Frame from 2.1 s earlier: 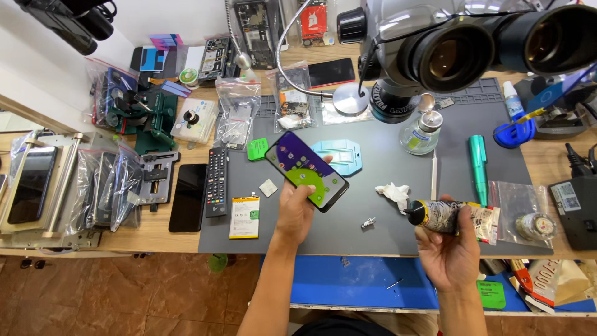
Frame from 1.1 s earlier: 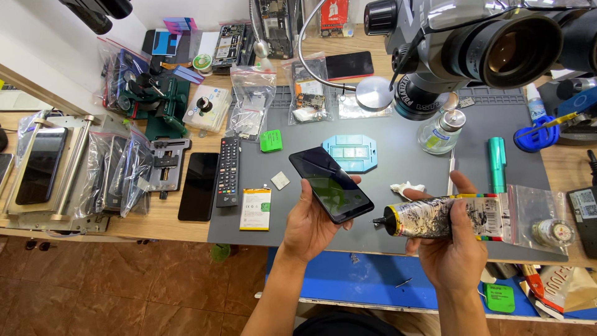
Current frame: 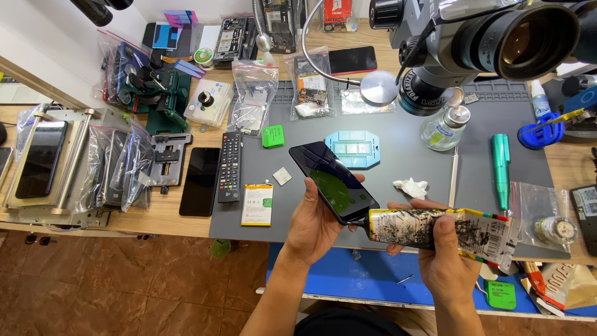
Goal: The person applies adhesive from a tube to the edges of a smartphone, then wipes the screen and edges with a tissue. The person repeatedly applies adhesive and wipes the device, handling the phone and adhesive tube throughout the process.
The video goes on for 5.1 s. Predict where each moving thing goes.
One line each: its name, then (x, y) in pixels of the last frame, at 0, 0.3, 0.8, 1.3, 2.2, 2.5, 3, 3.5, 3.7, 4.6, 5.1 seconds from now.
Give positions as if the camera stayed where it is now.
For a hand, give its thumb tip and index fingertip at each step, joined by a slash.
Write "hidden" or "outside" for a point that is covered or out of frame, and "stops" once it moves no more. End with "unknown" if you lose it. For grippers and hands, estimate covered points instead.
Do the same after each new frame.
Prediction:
stained adhesive tube: (437, 231) (435, 231) (433, 227) (434, 227) (435, 225) (437, 224) (438, 223) (436, 222) (435, 222) (439, 219) (443, 218)
right hand: (442, 218)/(413, 204) (439, 218)/(412, 203) (437, 213)/(411, 203) (436, 212)/(409, 201) (436, 210)/(409, 201) (436, 210)/(410, 201) (440, 209)/(411, 200) (436, 206)/(409, 199) (435, 206)/(409, 198) (441, 204)/(412, 198) (444, 203)/(417, 198)

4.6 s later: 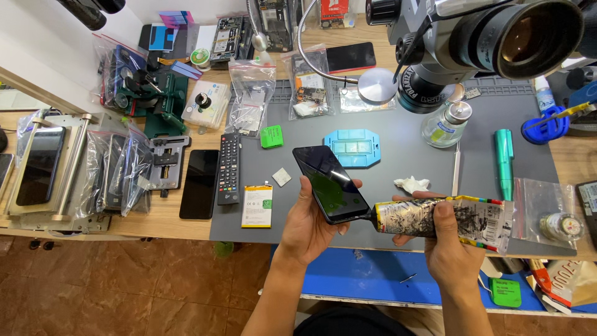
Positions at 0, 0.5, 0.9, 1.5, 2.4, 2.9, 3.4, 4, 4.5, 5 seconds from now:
black smartphone with purple-green wallpaper: (330, 184) (328, 184) (326, 183) (325, 183) (316, 187) (304, 186) (327, 150) stops
stained adhesive tube: (440, 220) (444, 218) (444, 217) (447, 215) (405, 189) (356, 138) stops
small stained tube cap: hidden hidden hidden hidden hidden (386, 217) (381, 214) (380, 182) stops
left hand: (306, 178)/(342, 172) (302, 177)/(338, 168) (298, 176)/(335, 167) (296, 176)/(332, 167) (289, 182)/(330, 177) (276, 183)/(315, 176) (304, 147)/(344, 143) (306, 140)/(340, 138) stops
right hand: (442, 205)/(413, 198) (446, 203)/(417, 198) (445, 200)/(420, 196) (447, 198)/(420, 192) (417, 187)/(408, 185) (383, 135)/(385, 127) (377, 217)/(377, 212) (382, 189)/(379, 179) stops

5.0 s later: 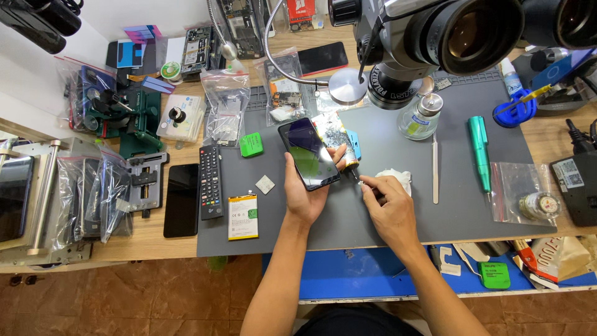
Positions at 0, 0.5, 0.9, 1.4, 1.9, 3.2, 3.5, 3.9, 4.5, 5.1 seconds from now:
black smartphone with purple-green wallpaper: (309, 154) (309, 154) (311, 154) (311, 155) (313, 166) (356, 240) (342, 227) (346, 203) (344, 205) (345, 210)
left hand: (286, 150)/(320, 147) (286, 150)/(321, 147) (288, 149)/(327, 148) (290, 152)/(328, 149) (290, 168)/(322, 155) (315, 228)/(371, 216) (317, 223)/(359, 212) (332, 229)/(345, 187) (328, 222)/(348, 183) (329, 222)/(358, 196)
right hand: (365, 188)/(362, 177) (365, 187)/(362, 177) (366, 187)/(364, 180) (364, 180)/(364, 177) (389, 202)/(381, 218) (375, 217)/(358, 217) (379, 204)/(364, 191) (378, 194)/(360, 175) (367, 195)/(360, 170) (369, 197)/(362, 171)

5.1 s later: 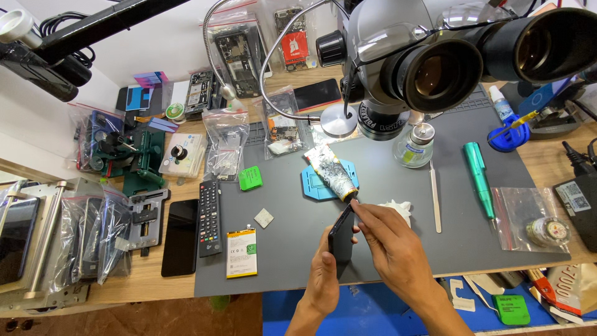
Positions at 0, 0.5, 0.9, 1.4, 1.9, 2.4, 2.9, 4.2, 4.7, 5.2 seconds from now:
black smartphone with purple-green wallpaper: (340, 241) (341, 242) (341, 243) (342, 244) (341, 247) (341, 249) (342, 247) (348, 253) (351, 264) (347, 287)
left hand: (323, 255)/(354, 225) (322, 252)/(353, 226) (322, 251)/(353, 227) (323, 251)/(354, 230) (323, 250)/(356, 234) (322, 251)/(359, 237) (321, 249)/(357, 232) (327, 251)/(366, 246) (327, 252)/(370, 257) (314, 249)/(378, 276)
right hand: (363, 227)/(355, 201) (366, 227)/(353, 205) (365, 226)/(350, 205) (364, 227)/(349, 206) (363, 228)/(347, 210) (361, 230)/(344, 213) (358, 233)/(342, 216) (358, 238)/(340, 227) (368, 232)/(342, 230) (424, 255)/(379, 189)

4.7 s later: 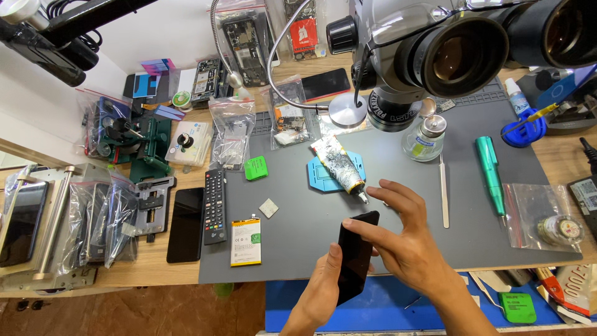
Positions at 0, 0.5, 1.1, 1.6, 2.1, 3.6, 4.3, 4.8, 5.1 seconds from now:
black smartphone with purple-green wallpaper: (355, 257) (351, 280) (346, 285) (345, 230) (333, 227) (297, 230) stops
crumpled white tissue: (406, 205) (406, 205) (406, 205) (406, 205) (406, 205) (406, 205) (406, 205) (392, 205) (393, 204)
left hand: (332, 244)/(375, 251) (319, 241)/(382, 270) (302, 233)/(353, 265) (300, 216)/(334, 209) (304, 214)/(329, 199) (279, 215)/(293, 203) (279, 215)/(292, 203) (280, 214)/(295, 201) (278, 213)/(294, 199)
right hand: (375, 225)/(348, 223) (433, 250)/(387, 182) (387, 291)/(363, 196) (349, 255)/(411, 193) (331, 258)/(396, 200) (425, 140)/(442, 123) (436, 149)/(444, 133) (410, 213)/(402, 208) (404, 212)/(404, 208)

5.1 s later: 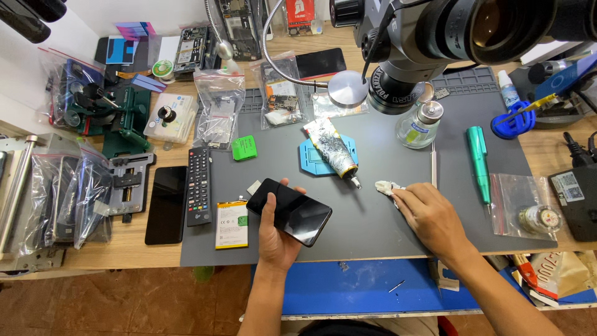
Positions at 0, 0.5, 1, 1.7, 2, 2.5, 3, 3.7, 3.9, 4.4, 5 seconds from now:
black smartphone with purple-green wallpaper: (289, 212) (289, 214) (295, 218) (267, 223) (266, 240) (264, 230) (268, 243) (267, 254) (269, 256) (273, 259) (273, 243)
left hand: (270, 194)/(286, 180) (270, 192)/(288, 186) (274, 193)/(289, 192) (253, 215)/(251, 181) (262, 236)/(245, 199) (255, 222)/(244, 191) (263, 236)/(246, 206) (264, 248)/(255, 222) (267, 251)/(257, 224) (272, 255)/(261, 228) (255, 233)/(261, 208)
right hand: (396, 197)/(395, 193) (414, 198)/(416, 192) (367, 233)/(384, 248) (334, 258)/(326, 223) (306, 260)/(319, 257) (347, 241)/(351, 258) (315, 255)/(331, 260) (319, 246)/(324, 255) (322, 240)/(326, 257) (326, 223)/(331, 257) (395, 190)/(409, 190)

